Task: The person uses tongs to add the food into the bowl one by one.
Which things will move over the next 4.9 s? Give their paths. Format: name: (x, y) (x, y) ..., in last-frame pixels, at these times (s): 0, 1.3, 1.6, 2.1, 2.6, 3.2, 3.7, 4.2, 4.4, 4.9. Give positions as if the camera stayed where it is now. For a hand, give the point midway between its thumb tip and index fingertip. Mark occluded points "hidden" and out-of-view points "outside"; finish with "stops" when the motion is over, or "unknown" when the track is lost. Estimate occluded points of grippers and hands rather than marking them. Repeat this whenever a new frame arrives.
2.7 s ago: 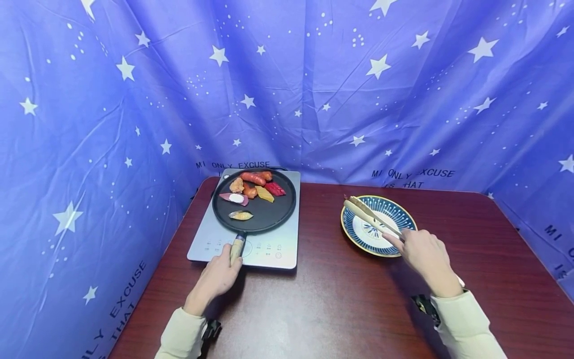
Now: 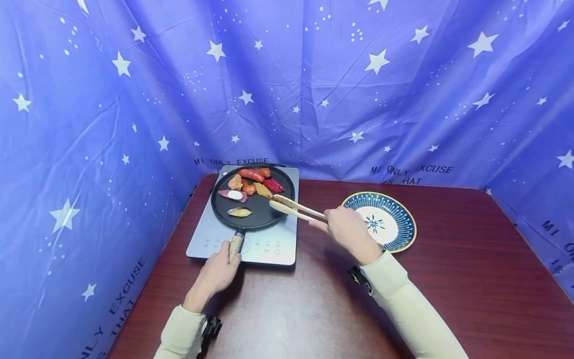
wooden-tipped kitchen tongs: (303, 211) (287, 211) (286, 211) (284, 210) (281, 207) (278, 206) (277, 204) (275, 202) stops
right hand: (328, 226) (310, 223) (308, 223) (306, 222) (303, 220) (299, 219) (296, 216) (295, 213) stops

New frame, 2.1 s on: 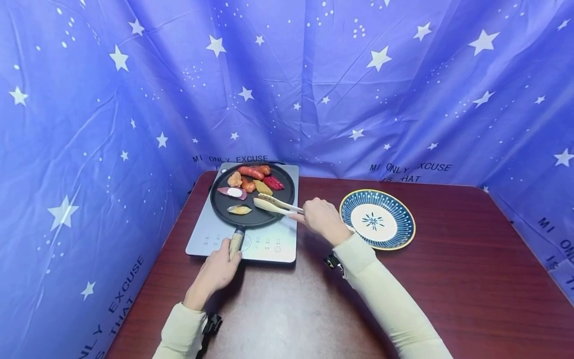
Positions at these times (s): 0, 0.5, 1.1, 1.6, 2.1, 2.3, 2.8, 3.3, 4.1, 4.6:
wooden-tipped kitchen tongs: (285, 207) (282, 205) (279, 204) (277, 201) (276, 200) (275, 198) (274, 197) (278, 197) (351, 218) (390, 233)
right hand: (306, 220) (304, 218) (300, 217) (297, 214) (296, 211) (295, 209) (293, 209) (298, 212) (372, 239) (412, 257)

